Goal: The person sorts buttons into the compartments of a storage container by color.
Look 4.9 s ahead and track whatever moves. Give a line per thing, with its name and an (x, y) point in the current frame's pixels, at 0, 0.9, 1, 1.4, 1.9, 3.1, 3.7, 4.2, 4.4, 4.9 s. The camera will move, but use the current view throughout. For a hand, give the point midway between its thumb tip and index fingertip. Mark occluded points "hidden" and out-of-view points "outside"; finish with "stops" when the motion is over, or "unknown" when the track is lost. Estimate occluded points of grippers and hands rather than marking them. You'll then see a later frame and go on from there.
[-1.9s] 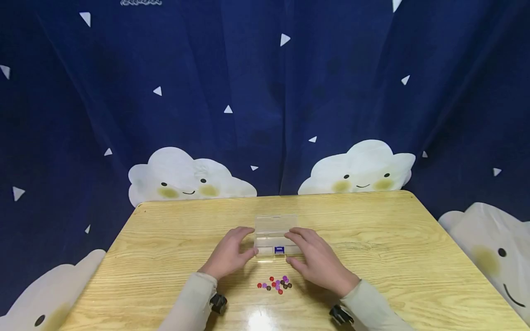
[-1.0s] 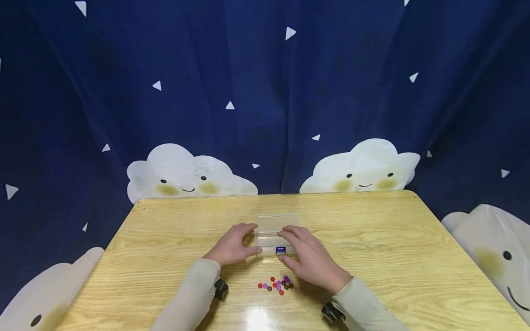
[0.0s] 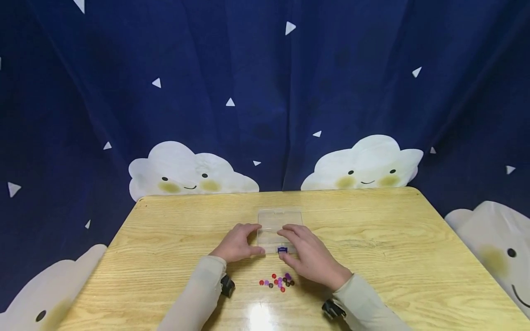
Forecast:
right hand: (281, 243) (292, 252) (292, 253) (291, 256) (290, 258) (289, 270) stops

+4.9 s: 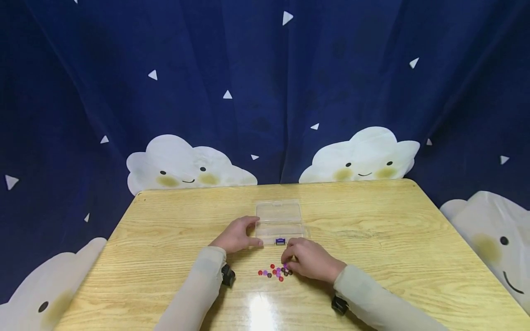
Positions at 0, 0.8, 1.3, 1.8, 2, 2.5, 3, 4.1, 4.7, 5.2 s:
small purple button: (286, 266) (285, 266) (285, 266) (286, 267) (287, 266) (292, 260) (300, 244) (292, 227) (281, 225) (273, 226)
right hand: (286, 264) (287, 264) (289, 266) (291, 266) (290, 267) (294, 258) (303, 244) (295, 227) (284, 225) (276, 226)

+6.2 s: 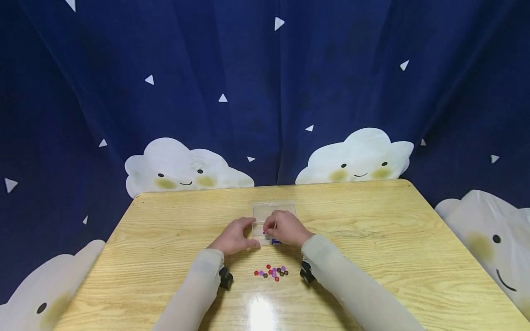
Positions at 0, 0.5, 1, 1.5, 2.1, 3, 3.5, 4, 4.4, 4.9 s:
right hand: (268, 232) (267, 233) (267, 232) (272, 231) (273, 247) (289, 266) (291, 270) stops

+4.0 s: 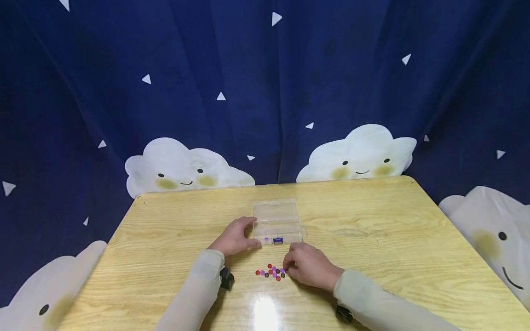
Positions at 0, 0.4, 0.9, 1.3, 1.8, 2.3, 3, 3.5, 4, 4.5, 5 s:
small dark brown button: (287, 272) (286, 272) (288, 273) (289, 273) (289, 269) (291, 260) (292, 248) (296, 232) (293, 218) (290, 216) (289, 215)
right hand: (289, 270) (289, 270) (290, 272) (291, 271) (291, 268) (292, 258) (295, 247) (298, 233) (296, 219) (292, 216) (292, 216)

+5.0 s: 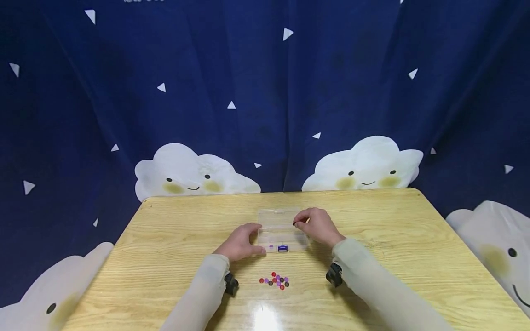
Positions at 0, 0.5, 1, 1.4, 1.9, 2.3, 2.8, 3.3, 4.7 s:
small dark brown button: (294, 223) (287, 226) (285, 227) (283, 228) (281, 229) (280, 229) (280, 234) stops
right hand: (297, 224) (290, 226) (287, 227) (286, 228) (283, 228) (283, 228) (284, 226) (283, 237) (288, 273)

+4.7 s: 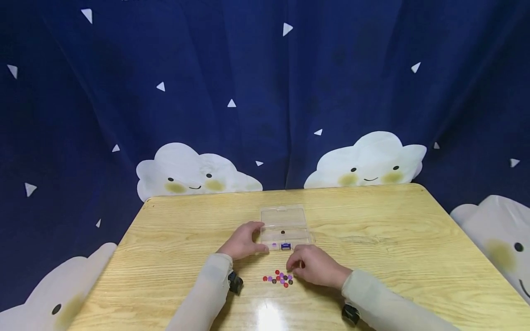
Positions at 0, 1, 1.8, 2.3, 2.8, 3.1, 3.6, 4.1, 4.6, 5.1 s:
small purple button: (290, 277) (289, 278) (291, 276) (294, 270) (299, 262) (299, 260) (300, 252) (297, 242) (290, 235) (287, 236)
right hand: (291, 271) (290, 276) (293, 276) (296, 268) (301, 263) (301, 260) (302, 251) (300, 242) (293, 235) (289, 235)

